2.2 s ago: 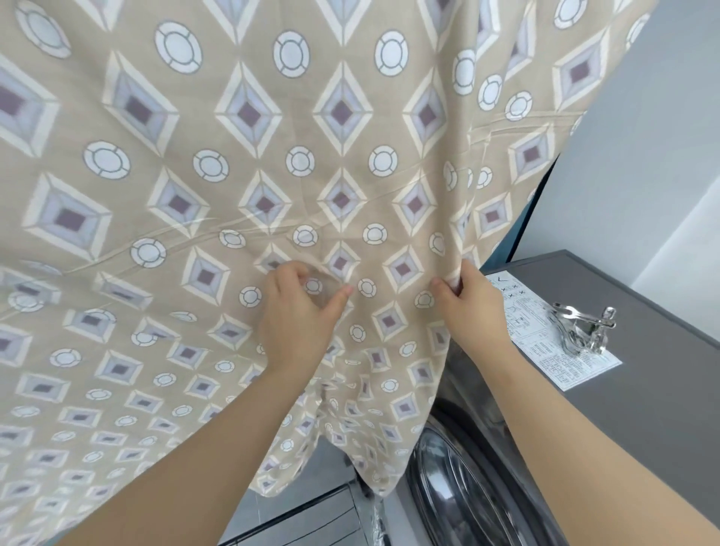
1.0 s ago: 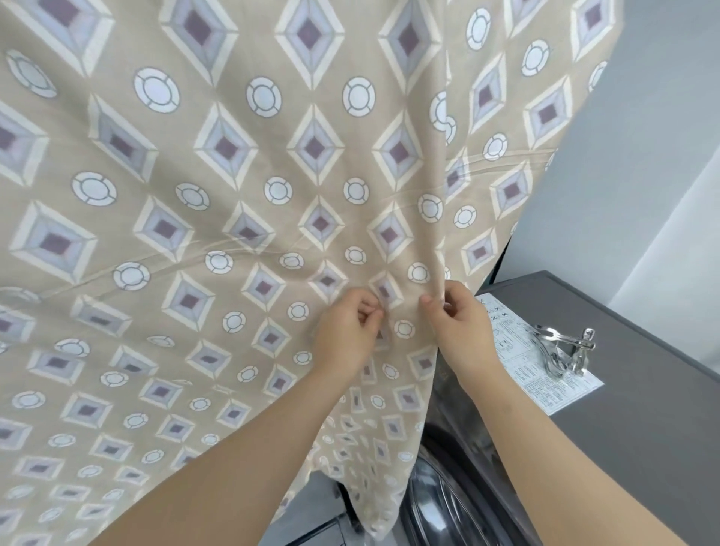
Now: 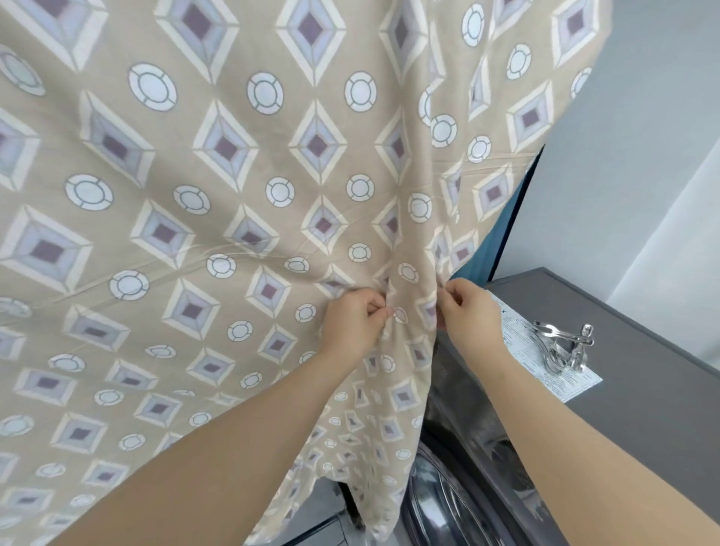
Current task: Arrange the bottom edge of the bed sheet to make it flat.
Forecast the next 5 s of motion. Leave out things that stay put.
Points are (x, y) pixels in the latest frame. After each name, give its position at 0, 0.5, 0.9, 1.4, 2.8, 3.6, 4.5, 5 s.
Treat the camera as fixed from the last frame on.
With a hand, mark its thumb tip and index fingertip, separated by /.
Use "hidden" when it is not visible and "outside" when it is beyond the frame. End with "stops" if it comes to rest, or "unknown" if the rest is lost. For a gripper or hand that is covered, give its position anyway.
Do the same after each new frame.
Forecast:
beige diamond-patterned bed sheet: (248, 225) (262, 234) (246, 239) (233, 237) (238, 206) outside outside outside
left hand: (390, 305)/(384, 309) (386, 316)/(379, 325) (379, 328)/(374, 338) (360, 332)/(352, 345) (373, 308)/(380, 310) outside outside outside
right hand: (442, 288)/(447, 309) (486, 294)/(484, 309) (444, 315)/(446, 317) (429, 309)/(433, 324) (430, 296)/(433, 306) outside outside outside

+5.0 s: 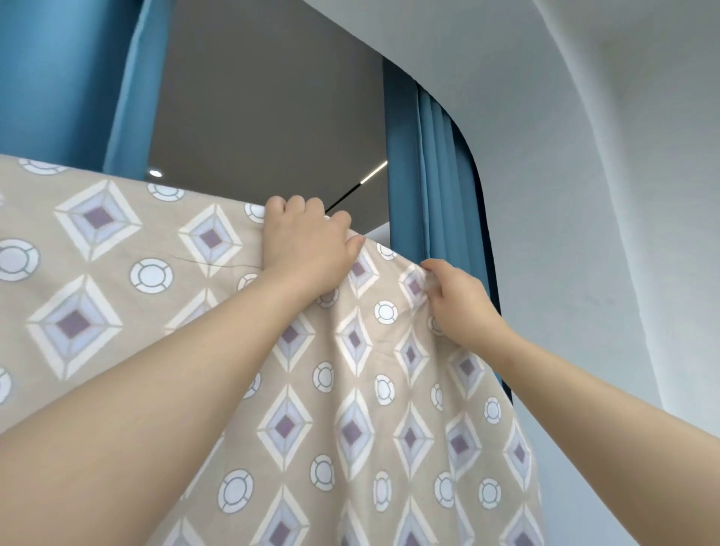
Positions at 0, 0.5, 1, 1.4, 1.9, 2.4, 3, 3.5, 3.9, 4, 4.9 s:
beige diamond-patterned bed sheet: (276, 383) (301, 390) (293, 402) (316, 402) (335, 402) (346, 400) (376, 381) (379, 375) (383, 368) (378, 372) (394, 372)
left hand: (359, 226)/(337, 224) (388, 243)/(370, 242) (385, 250)/(385, 254) (439, 275)/(414, 268) (424, 268)/(429, 271) (447, 263)/(438, 265) (455, 241)/(453, 243) (465, 254)/(443, 270) (474, 251)/(448, 256) (459, 259)/(435, 262) (421, 224)/(429, 239)
right hand: (442, 285)/(423, 262) (433, 348)/(423, 344) (427, 372)/(414, 373) (521, 309)/(517, 335) (519, 312)/(518, 295) (561, 304)/(553, 293) (597, 287)/(590, 272) (565, 302)/(556, 301) (575, 288)/(576, 269) (565, 312)/(560, 292) (565, 311)/(566, 289)

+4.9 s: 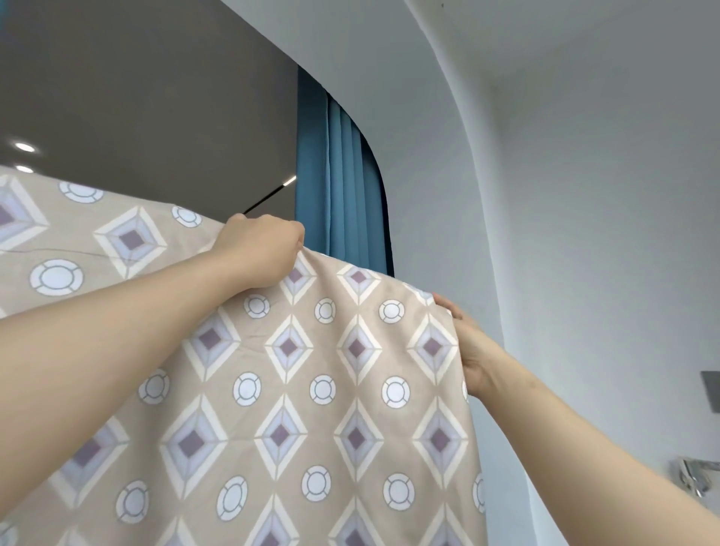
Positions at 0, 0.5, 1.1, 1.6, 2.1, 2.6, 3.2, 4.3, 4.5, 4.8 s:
beige diamond-patterned bed sheet: (242, 383) (228, 381) (242, 385) (229, 394) (187, 398) (175, 434) (170, 401) (148, 431) (17, 390) outside
left hand: (283, 229)/(293, 244) (282, 229)/(288, 243) (346, 237)/(343, 253) (334, 244)/(335, 256) (395, 376)/(367, 331) (383, 453)/(354, 374) (354, 363)/(358, 326) (245, 310)/(257, 297) (204, 305)/(217, 288) (152, 310)/(171, 292)
right hand: (412, 318)/(417, 298) (438, 304)/(425, 285) (451, 270)/(430, 258) (479, 258)/(474, 249) (381, 373)/(381, 386) (437, 385)/(435, 399) (409, 303)/(400, 317) (419, 302)/(417, 300) (344, 337)/(346, 341) (237, 334)/(233, 353)

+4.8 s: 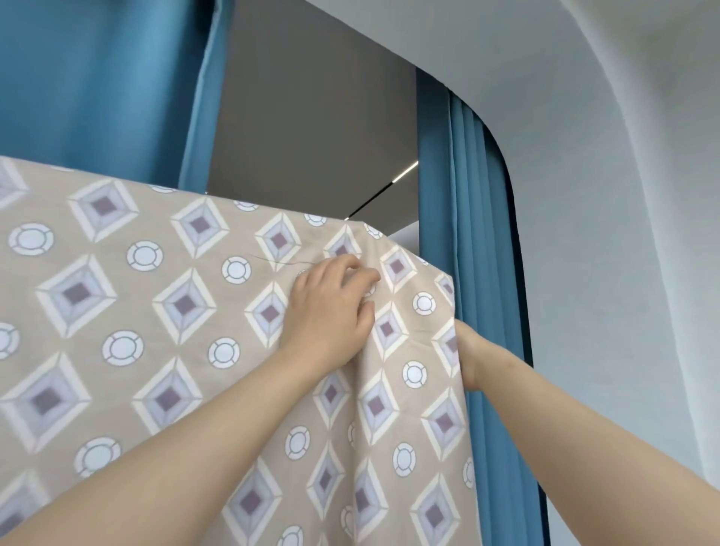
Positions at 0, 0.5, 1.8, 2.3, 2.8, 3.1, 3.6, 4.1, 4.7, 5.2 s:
beige diamond-patterned bed sheet: (231, 349) (240, 359) (138, 348) outside outside outside outside outside outside outside
left hand: (364, 303)/(369, 290) (290, 195)/(296, 213) (126, 163)/(140, 185) outside outside outside outside outside outside outside
right hand: (410, 323)/(412, 339) (365, 219)/(364, 221) (224, 185)/(229, 210) (149, 177)/(147, 215) outside outside (1, 137)/(13, 178) (39, 130)/(63, 181) outside outside

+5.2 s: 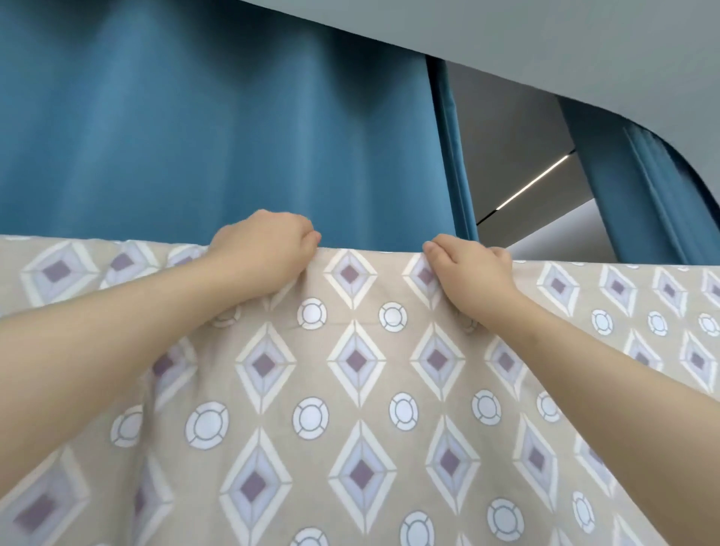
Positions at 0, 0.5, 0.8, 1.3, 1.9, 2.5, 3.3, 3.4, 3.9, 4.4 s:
beige diamond-patterned bed sheet: (349, 394) (300, 394) (278, 395) (256, 401) (241, 405) (202, 417) (224, 421) (229, 418) (271, 410) (271, 415)
left hand: (312, 221)/(294, 252) (238, 234)/(231, 266) (220, 218)/(226, 239) (192, 227)/(186, 258) (155, 222)/(159, 250) (109, 222)/(119, 245) (127, 211)/(133, 235) (190, 227)/(198, 250) (216, 230)/(214, 257) (163, 221)/(156, 260)
right hand: (433, 236)/(442, 270) (340, 239)/(335, 265) (339, 229)/(336, 241) (273, 236)/(276, 258) (263, 240)/(275, 256) (250, 231)/(250, 249) (286, 229)/(275, 243) (293, 232)/(284, 253) (324, 234)/(329, 262) (318, 230)/(329, 258)

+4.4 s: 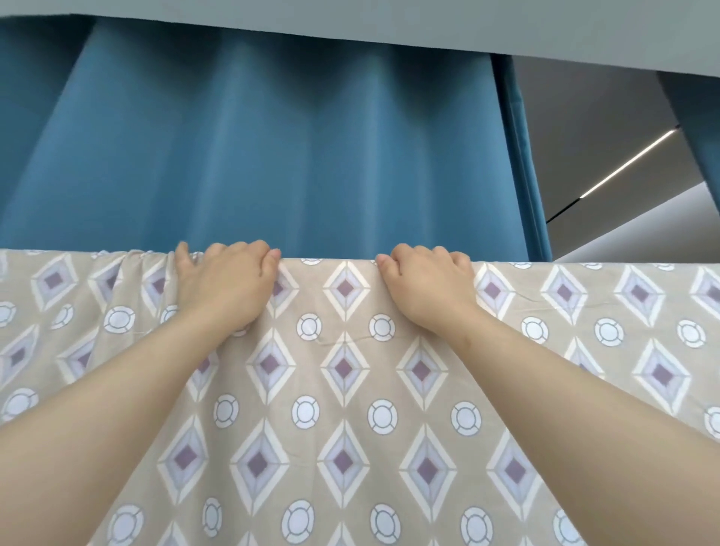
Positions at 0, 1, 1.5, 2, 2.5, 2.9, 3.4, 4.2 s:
beige diamond-patterned bed sheet: (349, 400) (154, 394) (137, 384) (94, 385) (107, 390) (52, 388) outside outside
left hand: (265, 244)/(260, 274) (119, 234)/(138, 247) (53, 226)/(64, 255) (6, 218)/(32, 231) (43, 231)/(59, 246) outside/(20, 239) outside outside
right hand: (384, 246)/(394, 268) (220, 240)/(233, 264) (238, 232)/(241, 250) (168, 224)/(176, 245) (161, 243)/(182, 257) (111, 235)/(129, 258) (50, 231)/(86, 254) outside/(17, 250)

